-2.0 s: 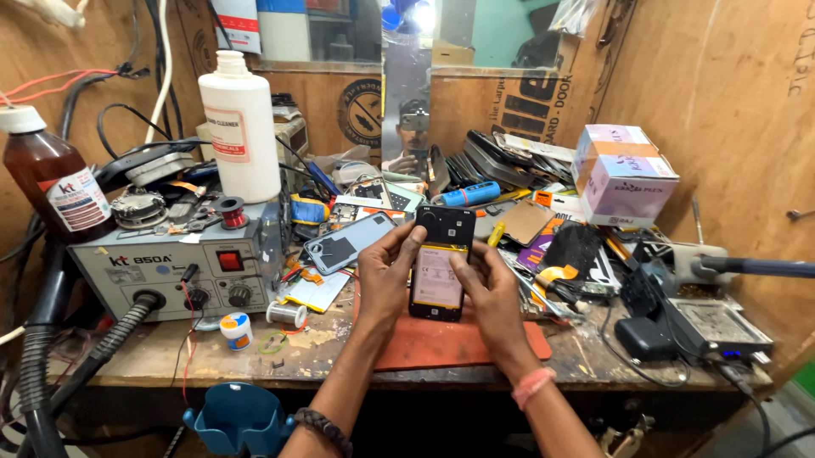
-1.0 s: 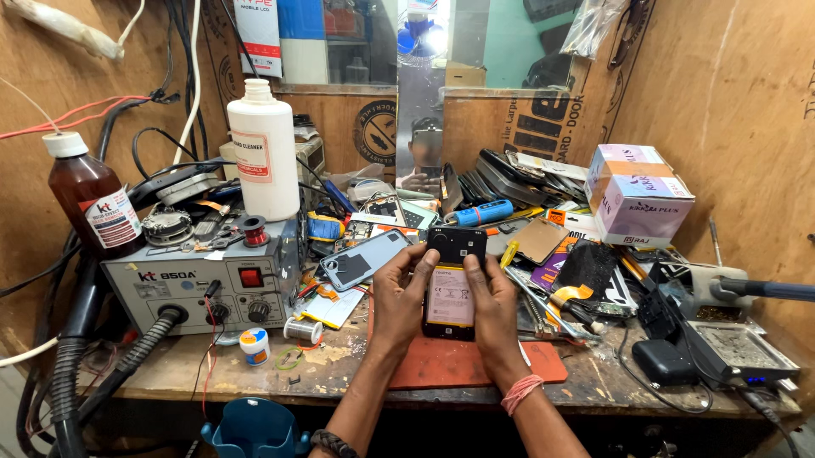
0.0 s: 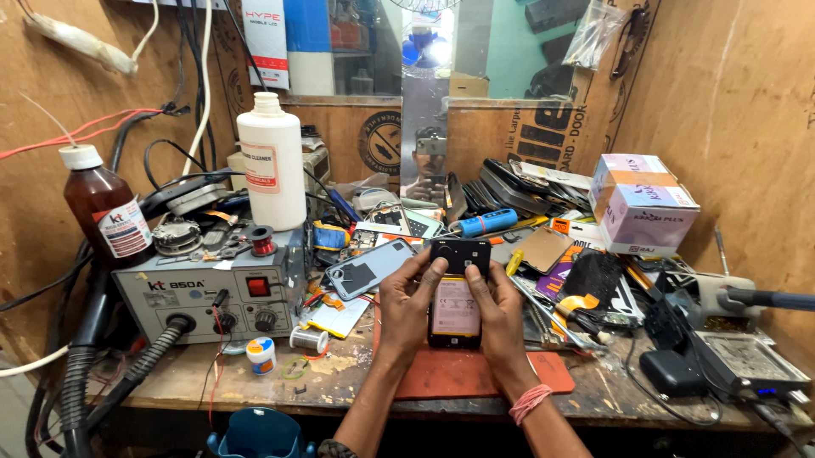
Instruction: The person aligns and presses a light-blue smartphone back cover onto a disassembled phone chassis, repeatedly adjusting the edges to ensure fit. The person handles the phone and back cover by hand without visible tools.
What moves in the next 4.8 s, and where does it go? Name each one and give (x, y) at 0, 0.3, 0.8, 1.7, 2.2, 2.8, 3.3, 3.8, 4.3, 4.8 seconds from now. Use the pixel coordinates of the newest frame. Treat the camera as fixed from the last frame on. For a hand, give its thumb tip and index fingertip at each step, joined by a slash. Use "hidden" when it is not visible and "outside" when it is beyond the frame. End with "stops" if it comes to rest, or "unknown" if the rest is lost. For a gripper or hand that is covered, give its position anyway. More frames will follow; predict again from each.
black phone chassis with exposed battery: (457, 294) (457, 294) (457, 294) (459, 296) (460, 297) (461, 292) (460, 290) (453, 284) (473, 277) (482, 270)
left hand: (442, 265)/(442, 245) (442, 267)/(446, 248) (445, 267)/(446, 247) (445, 267)/(448, 247) (445, 268)/(449, 250) (440, 281)/(453, 272) (432, 278)/(451, 288) (431, 279)/(440, 267) (443, 283)/(457, 294) (474, 301)/(469, 302)
right hand: (473, 271)/(463, 261) (458, 248)/(459, 246) (450, 255)/(457, 246) (463, 255)/(460, 249) (486, 256)/(463, 243) (504, 282)/(478, 274) (485, 295)/(472, 283) (474, 307)/(466, 295) (489, 302)/(482, 289) (494, 299)/(489, 285)

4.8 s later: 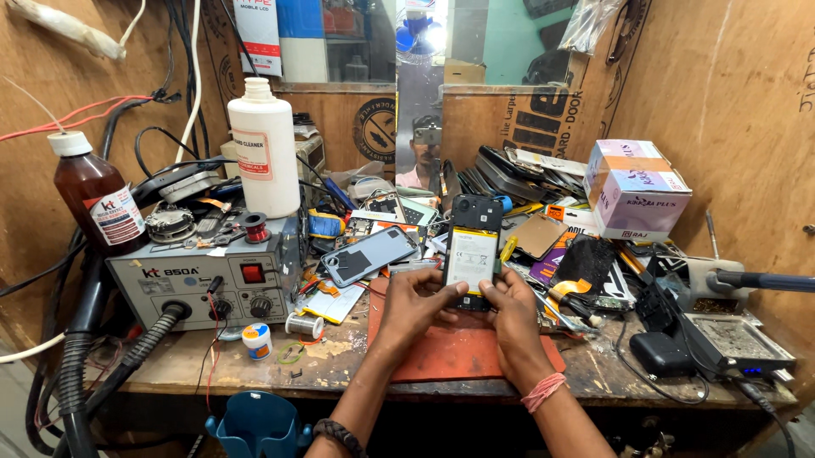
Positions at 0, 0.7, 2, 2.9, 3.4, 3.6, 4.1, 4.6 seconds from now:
black phone chassis with exposed battery: (472, 253) (466, 279) (474, 282) (476, 280) (476, 281) (475, 281) (484, 290) (485, 290)
light-blue phone back cover: (367, 256) (367, 256) (411, 230) (385, 235) (392, 201) (397, 227) (452, 268) (458, 276)
left hand: (464, 284)/(461, 285) (369, 245)/(369, 242) (396, 259)/(398, 256) (380, 263)/(355, 238) (376, 213)/(371, 217) (353, 219)/(368, 221) (426, 251)/(440, 253) (448, 254)/(434, 257)

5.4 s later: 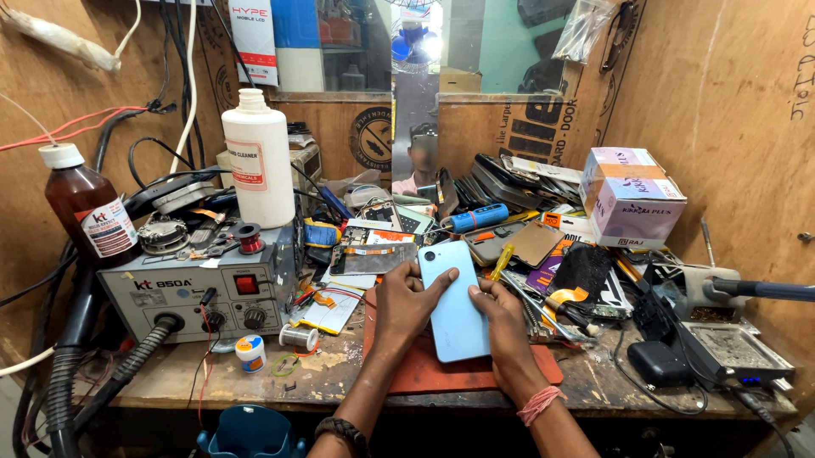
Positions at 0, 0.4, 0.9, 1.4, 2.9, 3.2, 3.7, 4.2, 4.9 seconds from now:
black phone chassis with exposed battery: (458, 302) (452, 303) (454, 299) (436, 282) (438, 292) (440, 293) (441, 292) (442, 293) (449, 293)
light-blue phone back cover: (455, 300) (450, 302) (453, 298) (435, 280) (437, 304) (440, 306) (438, 312) (437, 315) (445, 317)
left hand: (453, 274)/(431, 287) (427, 253)/(431, 287) (430, 255)/(432, 291) (423, 250)/(431, 256) (405, 309)/(409, 283) (404, 309)/(408, 289) (415, 320)/(410, 301) (416, 326)/(413, 304) (425, 327)/(442, 294)
right hand: (474, 288)/(463, 285) (468, 287)/(455, 284) (477, 282)/(457, 283) (449, 293)/(451, 278) (472, 286)/(460, 278) (470, 286)/(459, 281) (469, 281)/(469, 278) (460, 285)/(466, 286) (456, 299)/(465, 287)

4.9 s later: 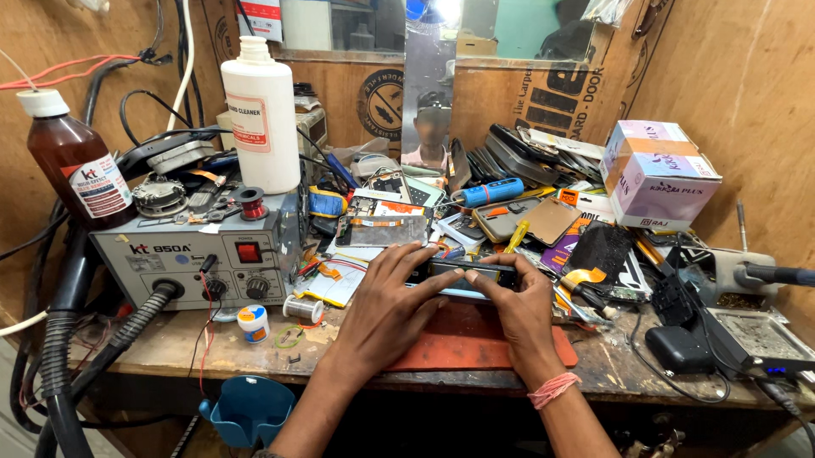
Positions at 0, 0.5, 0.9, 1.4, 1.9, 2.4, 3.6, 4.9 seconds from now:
black phone chassis with exposed battery: (463, 270) (455, 265) (449, 266) (445, 263) (434, 274) (442, 274) (440, 272) (433, 272)
light-blue phone back cover: (458, 294) (452, 290) (443, 287) (441, 287) (485, 257) (476, 211) (450, 226) (430, 269)
left hand: (438, 304)/(458, 271) (427, 305)/(452, 268) (402, 267)/(417, 258) (395, 260)/(397, 246) (395, 273)/(392, 252) (396, 277)/(392, 253) (394, 277)/(395, 249) (399, 270)/(399, 250)
right hand: (471, 276)/(480, 264) (457, 300)/(466, 283) (469, 298)/(468, 286) (475, 293)/(476, 280) (455, 288)/(526, 234) (488, 232)/(478, 210) (459, 253)/(465, 241) (442, 306)/(428, 240)

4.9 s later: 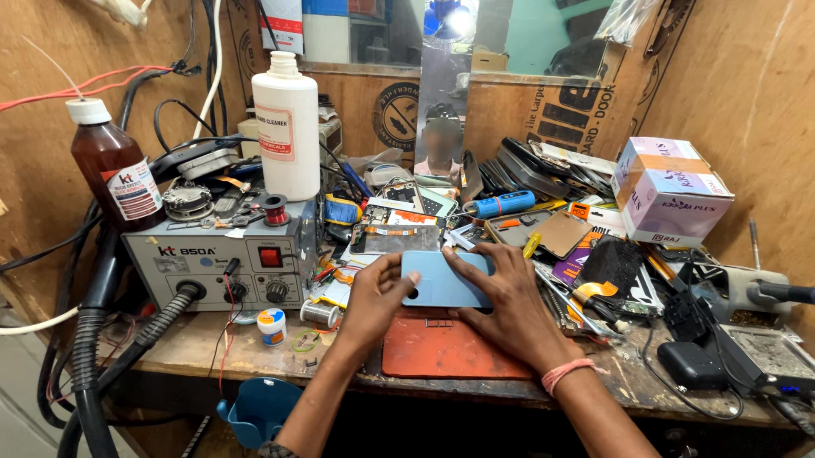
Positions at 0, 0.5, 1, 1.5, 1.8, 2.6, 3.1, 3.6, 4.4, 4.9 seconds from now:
black phone chassis with exposed battery: (448, 281) (456, 283) (458, 277) (456, 281) (459, 275) (454, 279) (459, 287) (458, 290) (469, 292) (461, 290)
light-blue phone back cover: (447, 279) (456, 285) (457, 286) (456, 283) (459, 278) (454, 284) (458, 288) (458, 286) (469, 282) (462, 282)
left hand: (415, 278)/(416, 259) (417, 295)/(418, 255) (415, 292)/(421, 260) (416, 281)/(408, 261) (413, 280)/(410, 257) (414, 284)/(419, 255) (418, 289)/(420, 250) (415, 280)/(420, 256) (435, 295)/(446, 275) (444, 296)/(422, 244)
right hand: (458, 316)/(446, 250) (494, 276)/(499, 249) (497, 289)/(492, 270) (489, 289)/(492, 264) (494, 289)/(497, 264) (514, 266)/(488, 266) (509, 264)/(492, 268) (509, 273)/(496, 270) (499, 274)/(482, 277) (473, 307)/(467, 279)

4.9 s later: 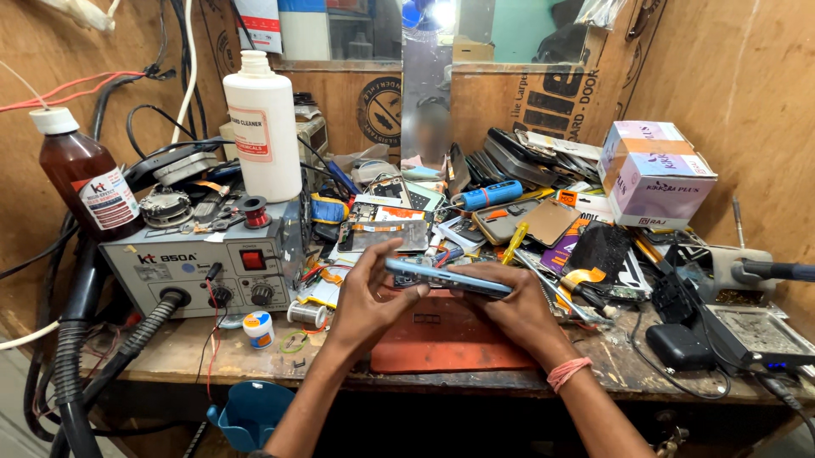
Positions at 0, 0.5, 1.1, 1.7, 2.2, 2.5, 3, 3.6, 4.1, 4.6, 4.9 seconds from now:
left hand: (429, 289)/(405, 238) (411, 270)/(410, 252) (405, 261)/(393, 237) (413, 272)/(411, 250) (411, 267)/(416, 260) (422, 279)/(425, 262) (424, 277)/(427, 261) (412, 270)/(414, 256) (411, 269)/(415, 256) (410, 268)/(412, 255) (406, 265)/(408, 253)
right hand: (459, 299)/(452, 271) (452, 293)/(452, 269) (445, 299)/(446, 273) (465, 286)/(471, 265) (469, 277)/(471, 261) (468, 279)/(470, 262) (468, 280)/(467, 262) (474, 273)/(472, 257) (476, 272)/(474, 259) (485, 270)/(479, 260) (483, 269)/(478, 259)

